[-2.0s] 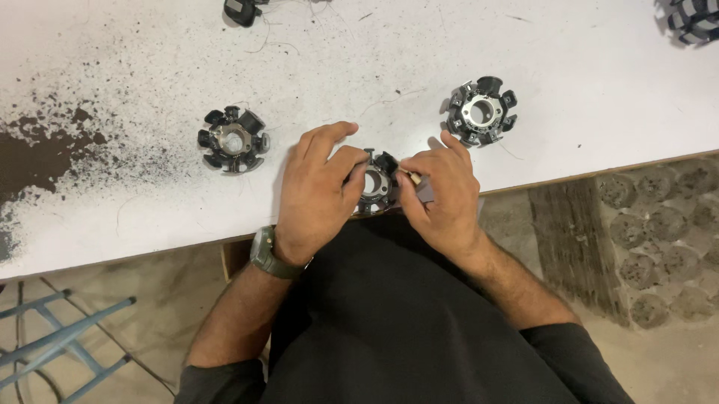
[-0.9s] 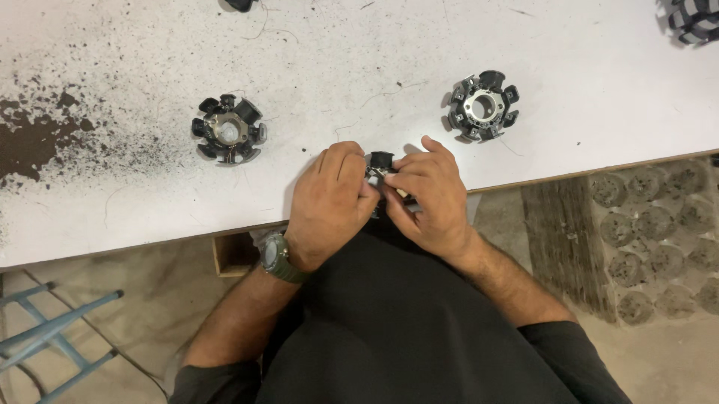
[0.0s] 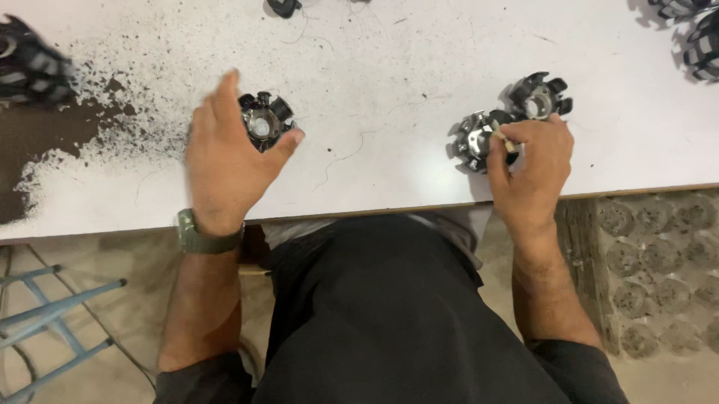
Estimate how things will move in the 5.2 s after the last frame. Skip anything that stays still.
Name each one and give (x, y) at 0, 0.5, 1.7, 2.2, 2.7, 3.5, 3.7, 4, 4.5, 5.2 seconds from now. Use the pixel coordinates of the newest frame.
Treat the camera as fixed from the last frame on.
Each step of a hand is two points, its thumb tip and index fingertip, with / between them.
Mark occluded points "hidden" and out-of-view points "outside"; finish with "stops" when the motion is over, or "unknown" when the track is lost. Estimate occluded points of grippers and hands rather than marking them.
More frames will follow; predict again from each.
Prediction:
small blade with cream taped handle: (506, 141) (452, 169) (409, 187) (410, 187) (425, 184) (419, 181) (411, 187) (411, 186) (461, 163) (531, 131)
black stator with metal hub: (539, 98) (596, 53) stops
black stator with metal hub: (261, 121) (378, 173) (379, 174) (381, 176) (380, 176) (389, 180) (386, 182) (384, 181) (398, 181) (570, 99)
left hand: (296, 135)/(231, 75) (403, 187)/(372, 163) (387, 187)/(383, 177) (380, 177)/(376, 171) (361, 162)/(350, 141) (378, 168)/(379, 154) (371, 169)/(370, 158) (368, 177)/(367, 164) (387, 190)/(384, 170) (219, 107)/(109, 13)
right hand: (495, 138)/(504, 135) (449, 176)/(461, 169) (402, 187)/(404, 175) (402, 186)/(406, 175) (415, 181)/(421, 171) (407, 179)/(413, 167) (399, 187)/(404, 176) (399, 185)/(402, 174) (408, 182)/(409, 176) (522, 130)/(535, 125)

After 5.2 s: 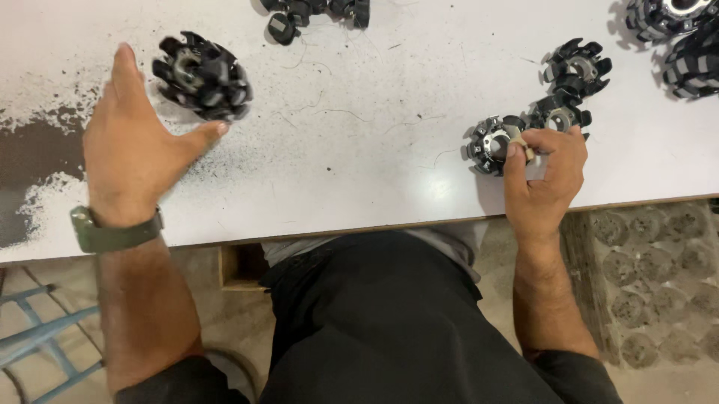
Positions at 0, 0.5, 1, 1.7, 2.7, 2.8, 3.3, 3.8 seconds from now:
small blade with cream taped handle: (524, 148) (515, 148) (440, 189) (417, 205) (413, 204) (413, 203) (421, 191) (421, 198)
black stator with metal hub: (189, 66) (357, 173) (383, 192) (384, 194) stops
left hand: (221, 130)/(116, 44) (367, 211)/(346, 115) (390, 184)/(376, 178) (384, 197)/(381, 187) (385, 195)/(380, 191) (386, 195)/(380, 193) (379, 189)/(379, 169) (382, 187)/(383, 174)
right hand: (514, 147)/(526, 143) (507, 149)/(517, 142) (437, 195)/(448, 187) (407, 203)/(411, 191) (406, 202)/(407, 193) (406, 202)/(407, 194) (411, 190)/(415, 181) (408, 196)/(415, 186)

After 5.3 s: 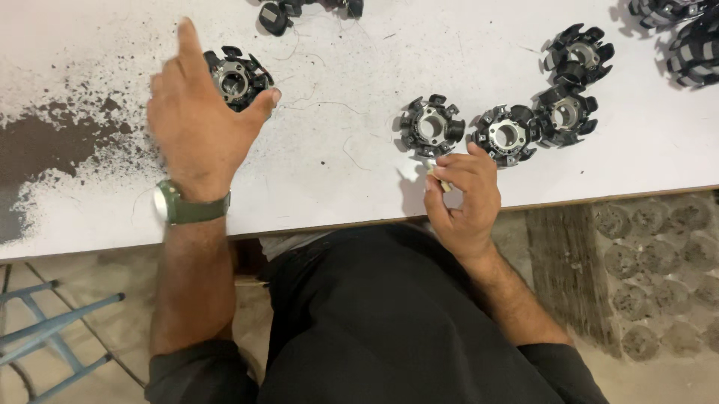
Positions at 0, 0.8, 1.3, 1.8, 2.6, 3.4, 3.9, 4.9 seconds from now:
small blade with cream taped handle: (439, 177) (444, 177) (399, 193) (392, 195) (392, 196) (398, 185) (397, 189) (398, 199)
black stator with metal hub: (234, 81) (345, 174) (361, 185) (362, 186) (365, 187) (363, 192) (367, 193) (373, 195)
left hand: (271, 108)/(186, 43) (367, 201)/(343, 116) (370, 192)/(359, 176) (360, 191)/(358, 180) (363, 187)/(357, 186) (360, 176)/(359, 165) (362, 192)/(363, 178) (364, 184)/(360, 175)
right hand: (431, 178)/(441, 173) (435, 177)/(446, 169) (392, 196)/(397, 187) (385, 193)/(386, 184) (387, 195)/(384, 186) (390, 186)/(393, 176) (386, 189)/(389, 176) (387, 197)/(391, 189)

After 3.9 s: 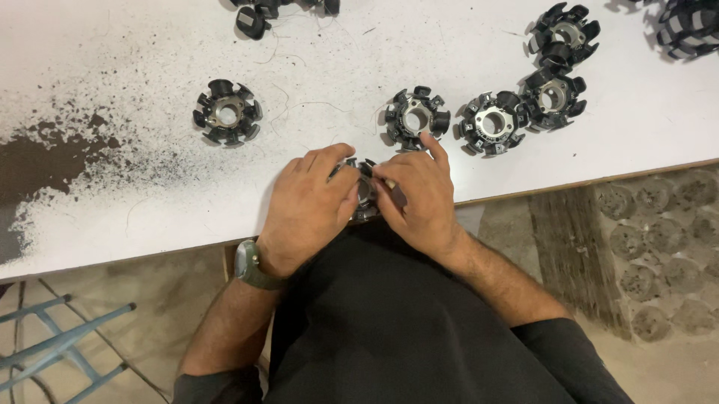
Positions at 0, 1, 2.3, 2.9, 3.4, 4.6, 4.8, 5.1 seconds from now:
small blade with cream taped handle: (388, 183) (390, 193) (455, 134) (403, 189) (391, 195) (393, 191) (399, 180) (394, 181)
black stator with metal hub: (356, 190) (364, 191) (469, 45) stops
black stator with metal hub: (227, 113) (227, 113) (305, 149) (355, 187) stops
left hand: (353, 188)/(352, 175) (353, 181)/(349, 172) (331, 172)/(287, 98) (333, 169)/(322, 162) (358, 190)/(354, 177) (354, 182)/(343, 173) (353, 180)/(348, 160) (346, 183)/(343, 173)
right hand: (377, 184)/(378, 171) (379, 192)/(380, 183) (444, 130)/(452, 122) (398, 189)/(404, 184) (383, 197)/(385, 185) (384, 191)/(382, 181) (390, 182)/(392, 173) (384, 180)/(386, 171)

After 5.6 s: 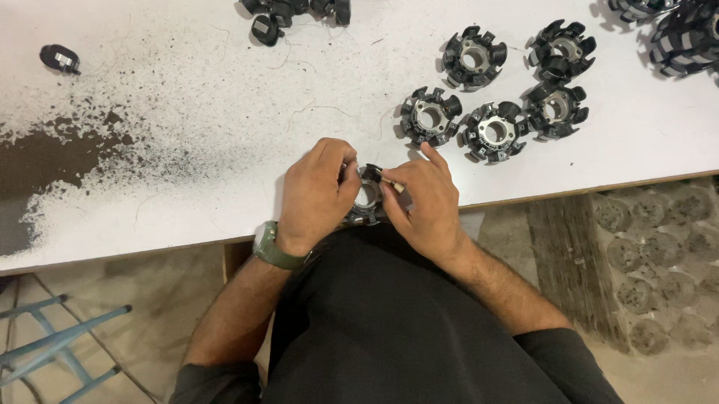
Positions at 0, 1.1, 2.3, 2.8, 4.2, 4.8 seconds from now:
small blade with cream taped handle: (394, 185) (389, 198) (420, 168) stops
black stator with shiny metal hub: (494, 131) (494, 131) (494, 131) (568, 112) outside hidden
black stator with metal hub: (473, 57) (473, 57) (473, 57) (473, 57) outside hidden
black stator with metal hub: (361, 195) (366, 196) (373, 199) (439, 110) (639, 65) hidden
left hand: (353, 165)/(350, 158) (356, 182)/(354, 173) (394, 231)/(385, 162) (451, 150)/(456, 72) (617, 101)/(690, 21) (455, 53)/(456, 40)
right hand: (385, 186)/(387, 175) (382, 200)/(380, 190) (442, 170)/(457, 156) (516, 142)/(553, 127) (672, 110)/outside (493, 164)/(508, 142)

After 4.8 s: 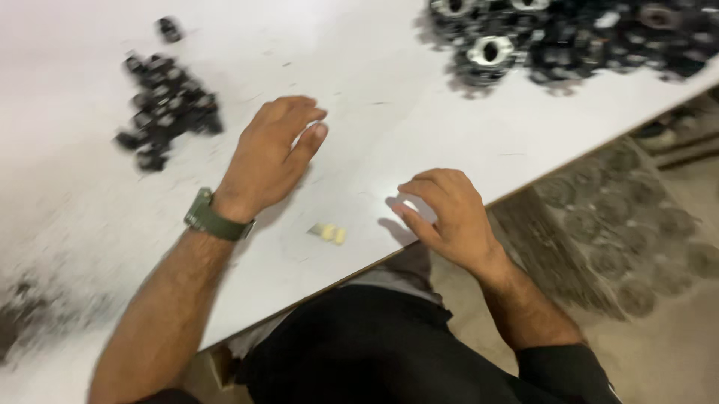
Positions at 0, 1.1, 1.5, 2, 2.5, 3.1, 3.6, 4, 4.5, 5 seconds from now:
small blade with cream taped handle: (329, 233) (196, 265) (237, 313) (340, 214) (372, 208) (326, 230) (331, 240) (336, 260) (336, 276) (339, 285)
small black coil bobbin: outside outside (91, 238) (250, 216) (261, 215) stops
small black coil bobbin: hidden outside outside (111, 236) (247, 254) (307, 257) (321, 258) stops
left hand: (318, 132)/(319, 117) (148, 395)/(155, 361) outside (282, 241)/(267, 202) (193, 333)/(148, 303) (296, 276)/(297, 245) (309, 286)/(305, 268) (315, 280)/(304, 272) (311, 282)/(298, 277) (306, 282)/(303, 280)
right hand: (398, 211)/(402, 188) (195, 273)/(191, 267) (247, 318)/(249, 309) (346, 220)/(351, 209) (374, 214)/(376, 199) (335, 260)/(320, 241) (330, 273)/(325, 252) (340, 273)/(336, 268) (332, 279)/(328, 273) (330, 283)/(325, 278)

